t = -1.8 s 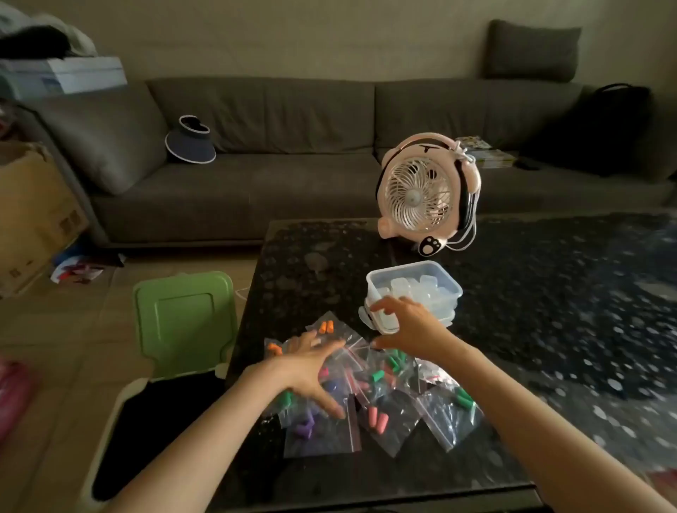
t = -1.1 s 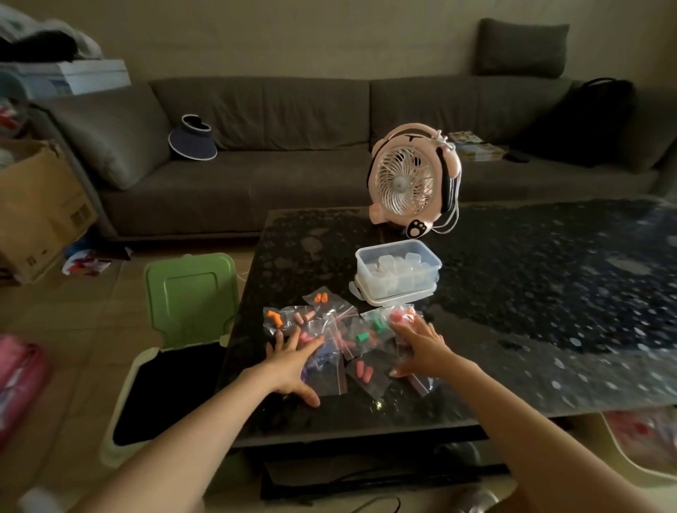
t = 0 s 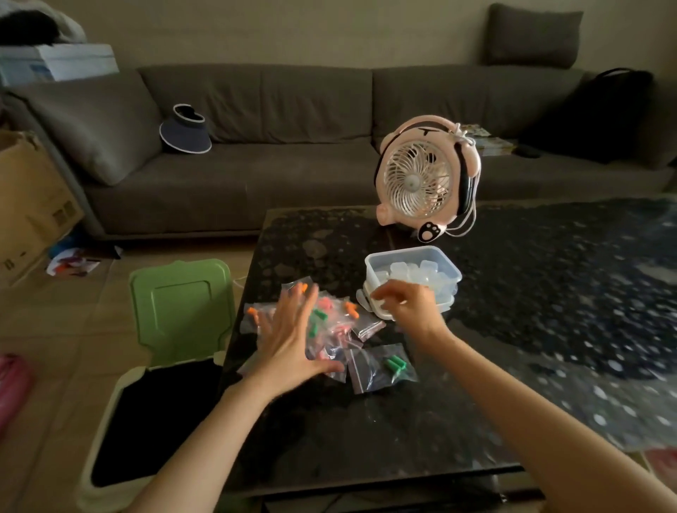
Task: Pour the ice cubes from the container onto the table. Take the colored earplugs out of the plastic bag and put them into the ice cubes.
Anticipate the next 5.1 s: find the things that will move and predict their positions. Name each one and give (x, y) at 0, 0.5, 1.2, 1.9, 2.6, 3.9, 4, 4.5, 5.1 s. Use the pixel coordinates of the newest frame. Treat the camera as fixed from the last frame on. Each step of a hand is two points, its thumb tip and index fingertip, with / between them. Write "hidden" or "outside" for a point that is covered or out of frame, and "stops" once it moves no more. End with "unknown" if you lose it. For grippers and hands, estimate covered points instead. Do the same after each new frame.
clear plastic container: (414, 273) (411, 278) (440, 259) (425, 282) (427, 292) (412, 264) stops
batch of small translucent cube cases: (415, 277) (412, 282) (438, 260) (436, 307) (451, 339) (435, 344) stops
small clear zip bag: (381, 367) (356, 373) (368, 379) (368, 379) (368, 379) (368, 379) (368, 379) (350, 375) (364, 401)
pair of green earplugs: (396, 365) (365, 366) (382, 371) (382, 371) (382, 371) (382, 371) (382, 371) hidden hidden
left hand: (343, 364)/(314, 284) (371, 397)/(369, 378) (402, 323)/(401, 301) (412, 336)/(369, 269) (444, 371)/(398, 301) (395, 338)/(389, 312) (357, 327)/(352, 301) (313, 359)/(311, 330) (304, 349)/(320, 334)
right hand: (387, 302)/(370, 296) (448, 274)/(454, 282) (476, 278)/(477, 277) (449, 326)/(464, 289) (454, 318)/(464, 275) (433, 302)/(427, 293) (412, 309)/(404, 300) (351, 384)/(344, 340) (359, 400)/(353, 364)

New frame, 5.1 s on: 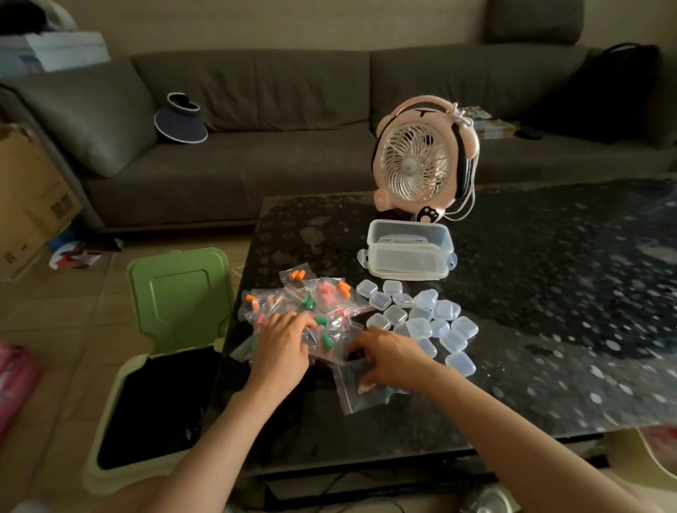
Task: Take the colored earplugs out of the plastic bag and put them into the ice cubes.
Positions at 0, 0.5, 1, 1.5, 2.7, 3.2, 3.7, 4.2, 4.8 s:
clear plastic container: (408, 249) (408, 249) (408, 249) (408, 249) (397, 266) stops
clear clip-on container lid: (407, 259) (407, 259) (407, 259) (407, 259) (390, 282) stops
small clear zip bag: (362, 384) (358, 353) (351, 336) (338, 328) (344, 333) (345, 342) (336, 355) (334, 369) (337, 382)
pair of green earplugs: hidden (358, 373) (351, 353) (339, 348) (343, 353) (348, 359) (336, 373) (332, 385) (336, 398)
left hand: (301, 334)/(317, 319) (344, 325)/(348, 321) (339, 315)/(341, 317) (332, 304)/(332, 310) (332, 312)/(336, 312) (346, 317)/(345, 316) (344, 327)/(333, 331) (355, 342)/(329, 345) (363, 343)/(348, 337)
right hand: (356, 383)/(351, 348) (360, 344)/(357, 335) (346, 312)/(349, 315) (375, 275)/(377, 247) (397, 290)/(381, 268) (349, 321)/(352, 319) (344, 336)/(345, 318) (348, 346)/(345, 337) (353, 346)/(349, 340)

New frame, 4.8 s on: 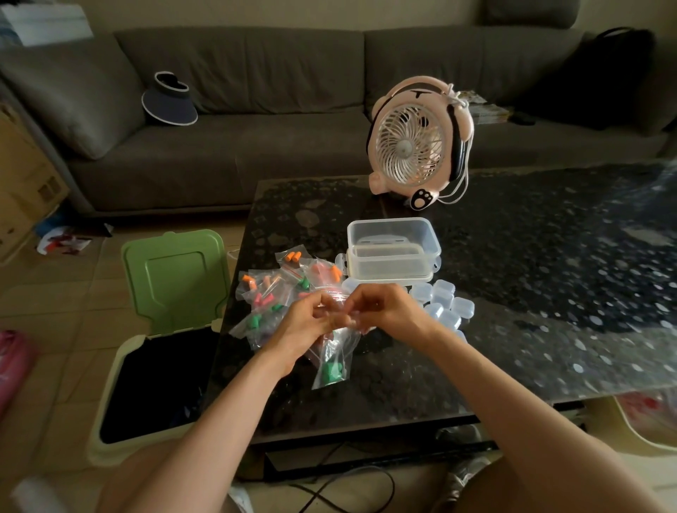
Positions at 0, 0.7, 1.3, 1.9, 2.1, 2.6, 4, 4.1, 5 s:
small clear zip bag: (334, 354) (338, 345) (353, 337) (334, 312) (332, 318) (335, 323) (324, 311) (319, 310) (307, 305)
pair of green earplugs: (333, 371) (335, 365) (351, 349) (341, 316) (335, 318) (347, 322) (377, 297) (377, 297) (364, 354)
left hand: (360, 317)/(344, 312) (350, 321)/(342, 325) (348, 298)/(347, 302) (309, 292)/(309, 303) (313, 300)/(309, 311) (316, 310)/(313, 302) (317, 306)/(319, 298) (316, 312)/(316, 303) (373, 354)/(351, 331)
right hand: (350, 321)/(345, 316) (359, 333)/(364, 338) (373, 305)/(385, 314) (366, 319)/(362, 320) (363, 328)/(353, 325) (365, 334)/(355, 321) (367, 305)/(375, 299) (368, 304)/(376, 296) (360, 316)/(352, 311)

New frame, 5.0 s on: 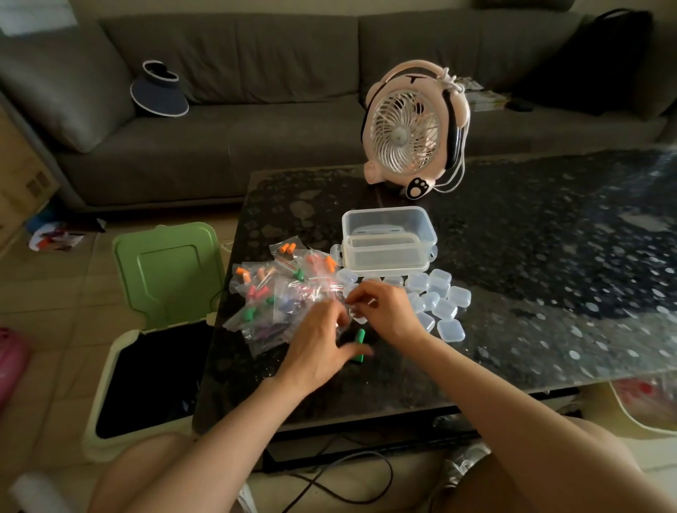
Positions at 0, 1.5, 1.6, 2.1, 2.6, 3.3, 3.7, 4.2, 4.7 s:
pair of green earplugs: (360, 345) (316, 305) (312, 305) (321, 299) (320, 300) (309, 299) (329, 292) (335, 299) (339, 301)
small translucent cube case: hidden (354, 323) (357, 315) (345, 300) (342, 307) (345, 293) (343, 309) (341, 301) (343, 300)
left hand: (369, 345)/(346, 322) (338, 295)/(343, 306) (334, 291)/(340, 303) (356, 309)/(339, 284) (360, 314)/(333, 306) (335, 294)/(336, 287) (325, 297)/(334, 270) (333, 304)/(336, 292) (332, 309)/(340, 296)
right hand: (355, 306)/(347, 302) (350, 332)/(353, 306) (350, 321)/(358, 300) (342, 300)/(342, 308) (337, 300)/(331, 306) (351, 289)/(342, 292) (340, 300)/(336, 307) (341, 293)/(331, 301) (342, 293)/(333, 301)

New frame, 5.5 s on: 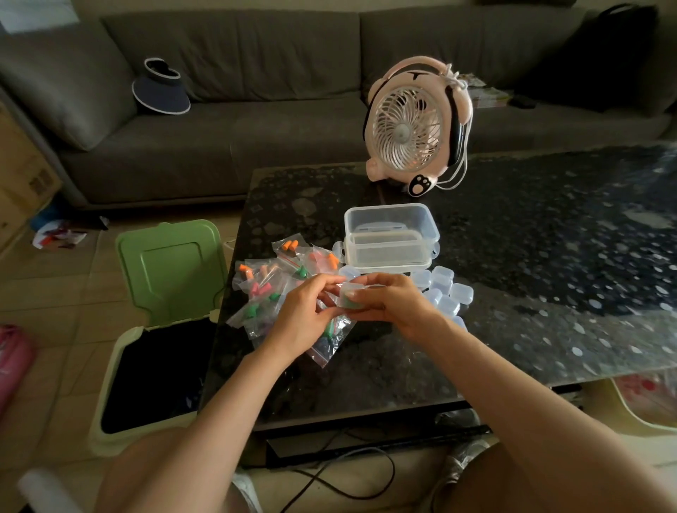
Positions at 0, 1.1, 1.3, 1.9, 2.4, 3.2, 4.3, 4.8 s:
small clear zip bag: hidden (301, 302) (273, 285) (163, 333) hidden hidden hidden hidden
small clear zip bag: (329, 341) (329, 341) (329, 341) (313, 335) (312, 335) (329, 326) (326, 352) (349, 359)
pair of green earplugs: (349, 300) (367, 242) stops
pair of green earplugs: (330, 330) (330, 330) (330, 330) (326, 326) (329, 328) (337, 331) (330, 359) (357, 369)
small translucent cube case: (350, 296) (367, 243) stops
left hand: (343, 308)/(345, 278) (327, 308)/(329, 300) (274, 270)/(274, 267) (166, 347)/(165, 350) (262, 287)/(257, 281) (322, 298)/(328, 299) (342, 315)/(342, 311) (338, 322)/(333, 325)
right hand: (345, 296)/(348, 291) (366, 273)/(358, 273) (356, 294)/(345, 282) (338, 304)/(319, 292) (326, 322)/(315, 296) (336, 298)/(335, 293) (345, 328)/(348, 323) (351, 336)/(352, 332)

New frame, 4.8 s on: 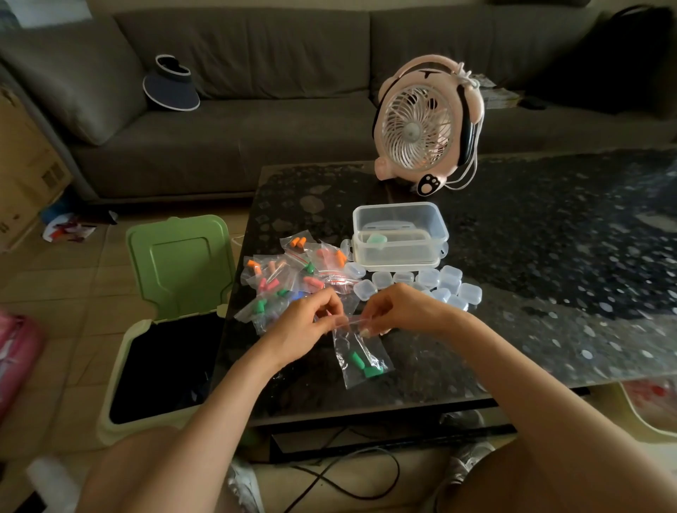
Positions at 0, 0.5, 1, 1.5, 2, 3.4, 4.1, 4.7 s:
small clear zip bag: (362, 353) (362, 331) (372, 319) (368, 314) (367, 317) hidden hidden hidden
pair of green earplugs: (365, 366) (372, 339) (380, 317) (372, 358) (379, 358) (361, 336) stops
small translucent cube case: (365, 289) (365, 289) (365, 289) (365, 289) (365, 289) (364, 291) (346, 301) (341, 307)
left hand: (347, 318)/(342, 321) (336, 311)/(337, 321) (354, 319)/(355, 328) (349, 321)/(351, 331) (345, 317)/(350, 325) (286, 294)/(280, 281) (361, 314)/(349, 284) (357, 318)/(344, 299)
right hand: (360, 333)/(360, 329) (383, 339)/(381, 310) (393, 309)/(404, 308) (387, 296)/(395, 295) (373, 375)/(374, 354) (373, 294)/(356, 271) (344, 283)/(344, 314) (336, 302)/(342, 303)

